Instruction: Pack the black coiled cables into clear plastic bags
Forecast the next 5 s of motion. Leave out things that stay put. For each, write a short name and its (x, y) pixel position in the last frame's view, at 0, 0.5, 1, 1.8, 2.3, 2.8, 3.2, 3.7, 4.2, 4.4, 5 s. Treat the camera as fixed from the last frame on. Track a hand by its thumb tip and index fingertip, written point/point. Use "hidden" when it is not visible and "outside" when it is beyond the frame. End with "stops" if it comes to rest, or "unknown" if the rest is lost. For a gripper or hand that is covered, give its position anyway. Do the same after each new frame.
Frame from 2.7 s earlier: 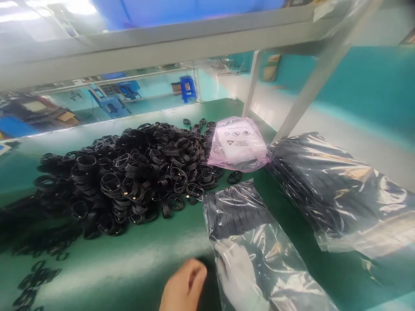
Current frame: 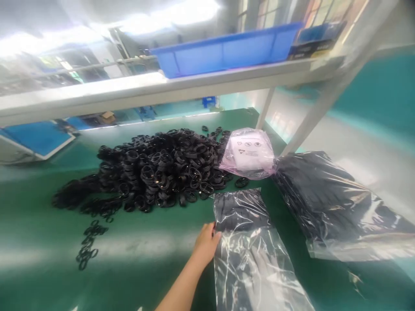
bunch of black coiled cables: hidden (178, 205) (174, 209) (184, 204) (183, 212) (172, 230) (163, 241) (163, 248) (158, 252) (157, 248) (178, 235)
left hand: (218, 234)/(218, 228) (179, 214)/(184, 206) (173, 218)/(182, 217) (191, 213)/(191, 211) (182, 219)/(182, 199) (170, 234)/(171, 221) (162, 249)/(170, 230) (159, 261)/(169, 229) (157, 263)/(167, 233) (157, 262)/(164, 231) (133, 180)/(144, 180)

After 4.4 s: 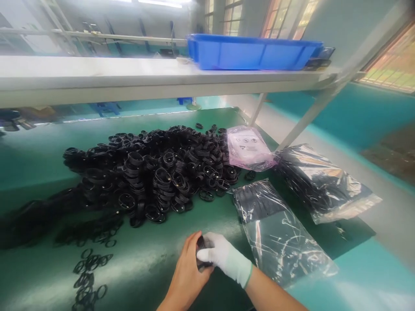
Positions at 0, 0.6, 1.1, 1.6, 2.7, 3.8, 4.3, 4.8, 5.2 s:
bunch of black coiled cables: (204, 252) (211, 235) (209, 239) (211, 239) (210, 241) (207, 243) stops
black coiled cable: hidden (159, 180) (189, 242) (205, 241) hidden hidden hidden hidden hidden
black coiled cable: hidden hidden hidden hidden hidden (143, 218) (198, 246) stops
left hand: (206, 267)/(202, 233) (156, 184)/(166, 183) (190, 246)/(190, 246) (205, 240)/(201, 244) (197, 259)/(193, 230) (148, 228)/(158, 221) (203, 241)/(198, 247) (201, 242)/(195, 246) (195, 239)/(193, 246)
right hand: (200, 257)/(198, 247) (217, 244)/(209, 230) (207, 242)/(208, 229) (207, 242)/(209, 228) (208, 241)/(209, 229) (206, 246)/(207, 235) (205, 244)/(206, 236) (202, 246)/(208, 236) (202, 246)/(208, 237)

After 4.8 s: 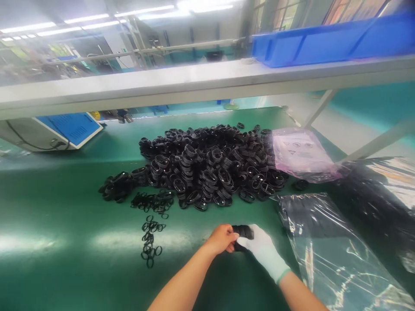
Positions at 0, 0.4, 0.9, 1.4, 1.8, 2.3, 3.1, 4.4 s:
bunch of black coiled cables: (243, 237) (243, 236) (242, 237) (243, 238) (241, 238) (238, 238) (237, 238) (235, 240)
black coiled cable: hidden hidden (201, 201) (224, 244) (233, 239) hidden hidden hidden
black coiled cable: hidden hidden hidden (202, 205) (202, 205) (199, 205) (227, 240) hidden
left hand: (241, 235)/(235, 237) (236, 230)/(232, 236) (204, 215)/(210, 208) (227, 257)/(221, 233) (232, 258)/(233, 228) (198, 213)/(203, 211) (227, 241)/(227, 238) (228, 257)/(226, 227)
right hand: (241, 239)/(246, 232) (241, 239)/(246, 233) (242, 240)/(245, 233) (241, 239)/(246, 231) (242, 240)/(245, 231) (237, 241)/(244, 231) (237, 241)/(246, 231) (232, 243)/(252, 226)

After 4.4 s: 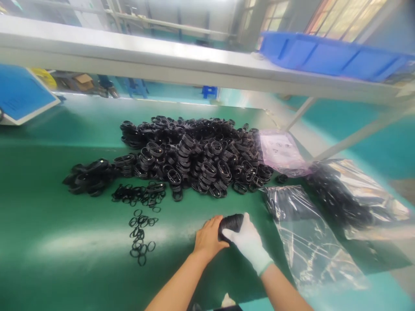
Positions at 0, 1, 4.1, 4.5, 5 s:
clear plastic bag partly filled with cables: (308, 235) (308, 235) (307, 223) (305, 220) (306, 218)
bunch of black coiled cables: (231, 227) (233, 219) (325, 231) (321, 223) (321, 220)
left hand: (225, 244)/(222, 216) (227, 232)/(225, 211) (314, 231)/(305, 216) stops
right hand: (229, 230)/(246, 213) (230, 228)/(248, 210) (333, 240)/(341, 224) (332, 239)/(338, 223) (336, 241)/(342, 225)

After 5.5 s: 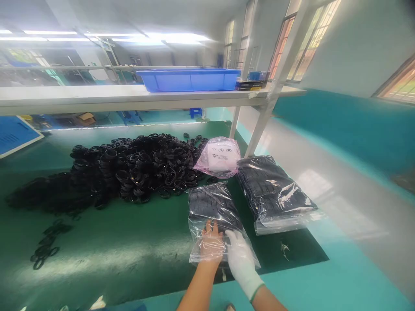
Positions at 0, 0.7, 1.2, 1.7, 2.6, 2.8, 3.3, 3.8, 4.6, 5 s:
clear plastic bag partly filled with cables: (217, 223) (217, 238) stops
bunch of black coiled cables: hidden hidden hidden hidden (150, 227) (145, 228) (142, 235) (142, 234) (142, 232) (145, 234)
black coiled cable: hidden hidden hidden hidden (137, 185) (130, 213) (126, 236) (131, 237) (137, 233) hidden
left hand: (218, 234)/(218, 222) (213, 310)/(213, 284) (135, 281)/(141, 271) (122, 180)/(131, 180) (133, 189)/(138, 189) (126, 217)/(131, 216) (118, 249)/(128, 239) (129, 238)/(128, 239) (141, 230)/(138, 235) (115, 195)/(123, 192)
right hand: (233, 244)/(225, 231) (237, 248)/(222, 224) (218, 285)/(217, 265) unknown

